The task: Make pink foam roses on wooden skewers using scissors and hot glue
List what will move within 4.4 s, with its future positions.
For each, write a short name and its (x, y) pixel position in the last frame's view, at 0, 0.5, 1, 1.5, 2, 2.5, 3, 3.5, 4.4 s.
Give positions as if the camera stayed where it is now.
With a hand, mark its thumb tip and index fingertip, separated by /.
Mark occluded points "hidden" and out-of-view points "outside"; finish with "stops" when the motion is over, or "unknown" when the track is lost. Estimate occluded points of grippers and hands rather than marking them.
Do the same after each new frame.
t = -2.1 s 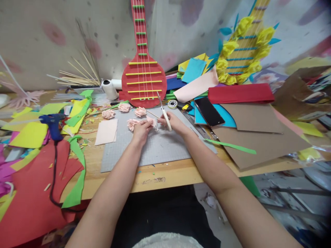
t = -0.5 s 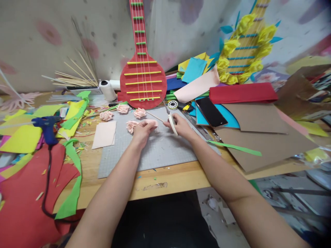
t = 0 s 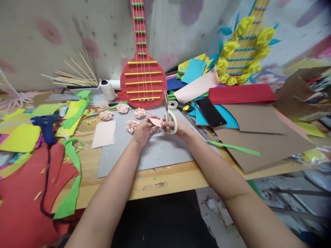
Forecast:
white-handled scissors: (169, 116) (166, 122) (165, 117) (168, 121) (166, 124) (164, 125) (165, 125) (167, 125) (169, 126)
left hand: (155, 125)/(156, 119) (159, 129)/(157, 126) (158, 125)/(156, 125) (151, 119)/(149, 121) (149, 120)/(147, 120) (148, 121)/(146, 120) (149, 121)/(146, 121) (150, 122)/(149, 121) (152, 124)/(152, 124)
right hand: (160, 124)/(163, 121) (161, 129)/(161, 127) (157, 128)/(163, 121) (161, 124)/(167, 126) (161, 128)/(171, 135) (159, 130)/(168, 132) (161, 130)/(169, 131) (164, 131)/(173, 133) (167, 132)/(176, 133)

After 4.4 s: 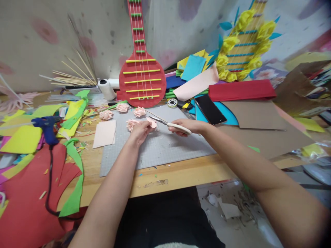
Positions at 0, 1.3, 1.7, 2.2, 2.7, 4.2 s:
white-handled scissors: (169, 125) (165, 118) (169, 126) (170, 126) (170, 126) (174, 109)
right hand: (167, 131)/(175, 132) (160, 127)/(166, 122) (169, 137)/(174, 130) (168, 137)/(173, 131) (168, 134)/(175, 131) (169, 111)/(171, 113)

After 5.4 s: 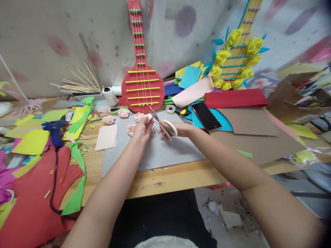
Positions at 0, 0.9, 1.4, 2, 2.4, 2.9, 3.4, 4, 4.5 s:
white-handled scissors: (162, 125) (161, 126) (162, 127) (171, 123) (179, 126) stops
stack of pink foam petals: (149, 117) (149, 118) (149, 120) (147, 121) (158, 124) (163, 121) (163, 120) (163, 121) (155, 126)
left hand: (148, 117)/(147, 117) (148, 118)/(146, 118) (148, 120)/(146, 119) (148, 119)/(147, 119) (161, 124)/(159, 125) (161, 131)/(158, 120) (148, 149)/(155, 143) (110, 158)/(114, 156) (132, 133)/(132, 118)
right hand: (158, 121)/(160, 133) (155, 123)/(160, 135) (155, 127)/(162, 135) (174, 126)/(177, 122) (161, 125)/(161, 118) (166, 120)/(171, 117) (166, 120)/(172, 117) (166, 120)/(171, 117) (157, 126)/(163, 122)

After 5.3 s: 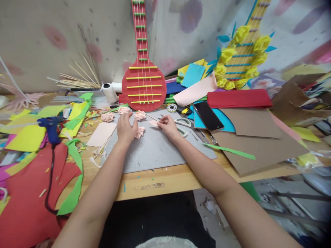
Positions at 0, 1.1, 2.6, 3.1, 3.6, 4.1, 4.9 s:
white-handled scissors: (180, 125) (180, 125) (180, 125) (180, 125) (180, 125) (180, 125) (173, 121)
stack of pink foam petals: (154, 123) (154, 124) (149, 129) (150, 129) (149, 130) (145, 131) (142, 127)
left hand: (135, 120)/(134, 115) (99, 117)/(93, 120) (152, 130)/(149, 125) (151, 129)/(149, 130) (145, 129)/(148, 124) (151, 133)/(150, 132) (141, 129)/(142, 125)
right hand: (157, 124)/(162, 120) (157, 124)/(163, 121) (152, 130)/(157, 124) (151, 130)/(154, 125) (154, 132)/(156, 126) (158, 130)/(158, 126) (169, 125)/(172, 120)

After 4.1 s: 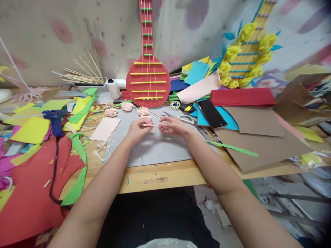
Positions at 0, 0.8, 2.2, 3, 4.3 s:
white-handled scissors: (182, 119) (176, 117) (159, 130) (161, 128) (164, 130)
left hand: (155, 128)/(153, 127) (145, 124)/(146, 119) (145, 125)/(145, 121) (148, 120)/(147, 120) (149, 125)/(147, 125)
right hand: (162, 125)/(161, 121) (172, 120)/(175, 116) (156, 134)/(162, 132) (158, 134)/(163, 133) (161, 136)/(166, 135)

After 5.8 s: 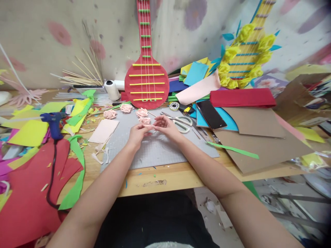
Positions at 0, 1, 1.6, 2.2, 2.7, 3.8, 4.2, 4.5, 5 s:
stack of pink foam petals: (151, 126) (152, 127) (162, 123) (154, 128) stops
single pink foam petal: hidden hidden hidden hidden hidden hidden (147, 125) (141, 122) (133, 121)
left hand: (154, 127)/(152, 127) (154, 127)/(150, 125) (156, 133)/(155, 136) (153, 130)/(153, 125) (152, 128)/(152, 126) (152, 124)/(151, 121) (149, 124)/(146, 121) (144, 121)/(142, 119) (135, 119)/(132, 117)
right hand: (152, 128)/(155, 120) (154, 128)/(156, 121) (163, 122)/(165, 116) (156, 127)/(157, 121) (158, 125)/(158, 121) (155, 125)/(157, 119) (158, 125)/(158, 122) (159, 126)/(158, 124) (174, 115)/(174, 116)

